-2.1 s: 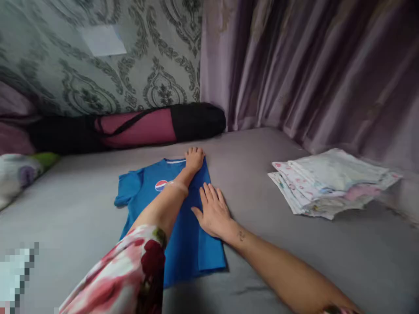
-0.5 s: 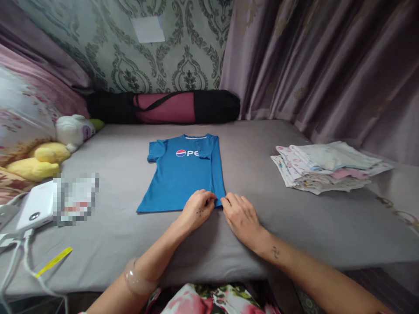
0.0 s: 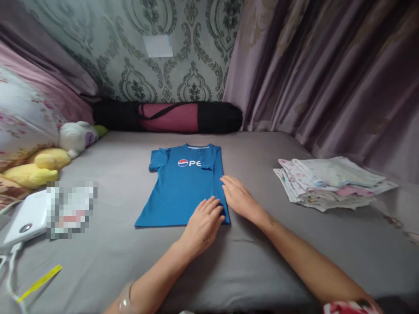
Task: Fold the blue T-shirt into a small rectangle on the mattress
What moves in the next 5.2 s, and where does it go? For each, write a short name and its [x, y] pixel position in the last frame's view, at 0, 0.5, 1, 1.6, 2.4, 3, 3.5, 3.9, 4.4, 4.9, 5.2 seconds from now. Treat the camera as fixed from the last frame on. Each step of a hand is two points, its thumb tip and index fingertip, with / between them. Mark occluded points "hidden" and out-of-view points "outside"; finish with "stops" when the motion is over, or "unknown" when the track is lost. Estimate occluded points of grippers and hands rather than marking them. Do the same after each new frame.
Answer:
blue T-shirt: [186, 185] [185, 187] [184, 187] [186, 188] [187, 183] [186, 183] [184, 182] [188, 184] [192, 188] [190, 192] [192, 192]
left hand: [222, 216]/[224, 210] [229, 230]/[234, 214] [228, 234]/[233, 213] [222, 221]/[224, 208] [198, 199]/[202, 198] [193, 193]/[198, 194] [188, 189]/[193, 191] [169, 187]/[171, 185] [155, 193]/[154, 193] [154, 194]/[153, 200] [155, 196]/[154, 202]
right hand: [225, 190]/[219, 183] [205, 163]/[207, 158] [200, 156]/[200, 150] [208, 150]/[213, 146] [202, 157]/[204, 150] [202, 182]/[206, 170] [196, 207]/[198, 189] [196, 185]/[199, 186] [203, 151]/[210, 146] [180, 153]/[182, 147] [175, 150]/[177, 148]

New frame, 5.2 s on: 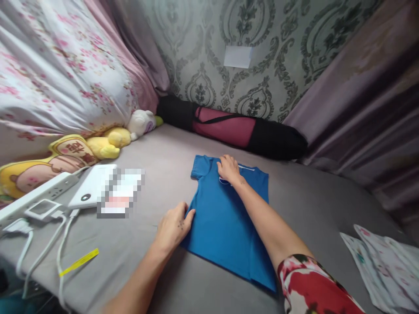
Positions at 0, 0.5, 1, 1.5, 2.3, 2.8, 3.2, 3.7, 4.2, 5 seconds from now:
blue T-shirt: [226, 218] [225, 212] [228, 215] [238, 218] [239, 218] [239, 219] [241, 218] [239, 219] stops
left hand: [192, 210]/[188, 215] [189, 208]/[187, 216] [193, 213]/[190, 218] [220, 228]/[218, 230] [210, 233]/[221, 226] [212, 237]/[222, 223] [214, 239]/[223, 221] [210, 229]/[217, 221] [205, 218]/[209, 212] [206, 219]/[210, 215]
right hand: [219, 163]/[220, 160] [192, 169]/[194, 163] [214, 160]/[218, 160] [238, 176]/[238, 169] [240, 165]/[236, 165] [234, 166]/[233, 164] [214, 165]/[218, 159] [220, 161]/[221, 156] [217, 175]/[223, 167] [241, 168]/[242, 166]

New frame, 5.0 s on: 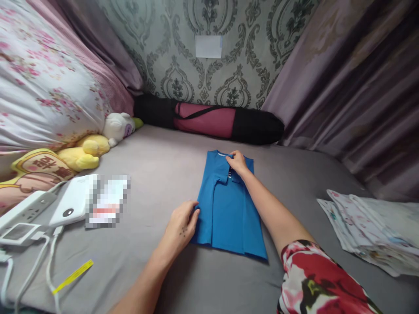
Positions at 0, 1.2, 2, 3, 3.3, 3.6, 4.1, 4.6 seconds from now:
left hand: [198, 210]/[202, 206] [202, 213]/[205, 209] [197, 211]/[200, 207] [221, 243]/[218, 213] [221, 249]/[217, 214] [210, 249]/[213, 226] [203, 245]/[211, 238] [205, 234]/[214, 227]
right hand: [228, 157]/[228, 155] [209, 173]/[214, 164] [204, 185]/[204, 175] [231, 249]/[232, 220] [231, 249]/[232, 221] [247, 263]/[240, 235] [252, 257]/[242, 245] [245, 261]/[242, 238]

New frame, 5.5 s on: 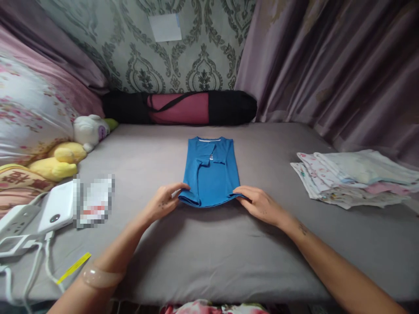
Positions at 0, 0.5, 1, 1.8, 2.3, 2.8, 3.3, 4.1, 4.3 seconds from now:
blue T-shirt: [211, 173] [211, 165] stops
left hand: [179, 196]/[190, 192] [186, 174]/[189, 176] [188, 176]/[190, 172] [202, 182]/[199, 169] [200, 182]/[197, 169] [199, 181]/[198, 169] [198, 181]/[198, 168] [205, 187]/[208, 175] [209, 190]/[210, 175]
right hand: [240, 199]/[230, 197] [234, 170]/[230, 167] [237, 173]/[234, 164] unknown

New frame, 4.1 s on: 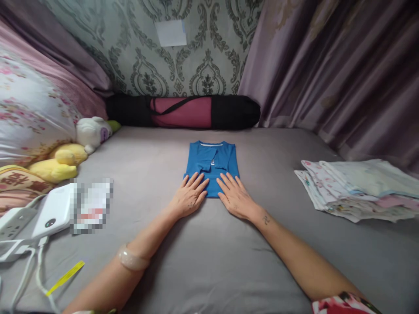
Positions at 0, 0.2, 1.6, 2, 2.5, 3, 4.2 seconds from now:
blue T-shirt: [211, 169] [212, 169] [212, 169] [213, 189] [214, 191] [214, 178] [213, 179]
left hand: [206, 193]/[209, 181] [210, 197]/[211, 181] [182, 190]/[198, 177] [176, 215]/[197, 200] [184, 205]/[187, 205] [190, 169]/[193, 171] [189, 169]/[185, 171]
right hand: [220, 194]/[217, 180] [219, 196]/[211, 184] [241, 188]/[227, 177] [254, 214]/[231, 201] [246, 205]/[239, 200] [238, 168]/[237, 171] [238, 169]/[241, 171]

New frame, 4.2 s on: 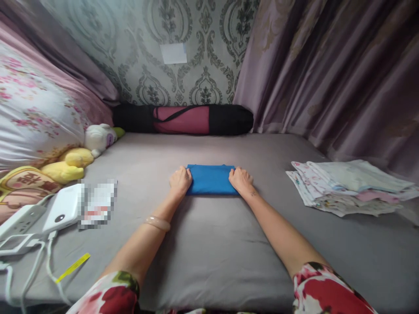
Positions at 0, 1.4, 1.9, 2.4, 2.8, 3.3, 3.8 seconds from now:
left hand: [189, 170]/[185, 173] [206, 174]/[203, 166] [203, 175]/[198, 166] [197, 176]/[193, 168] [191, 175]/[190, 168] [185, 171]/[188, 167] [179, 169]/[183, 165]
right hand: [233, 170]/[236, 173] [212, 174]/[213, 166] [217, 174]/[219, 165] [225, 175]/[226, 167] [201, 176]/[203, 167] [195, 175]/[197, 165] [186, 176]/[188, 165]

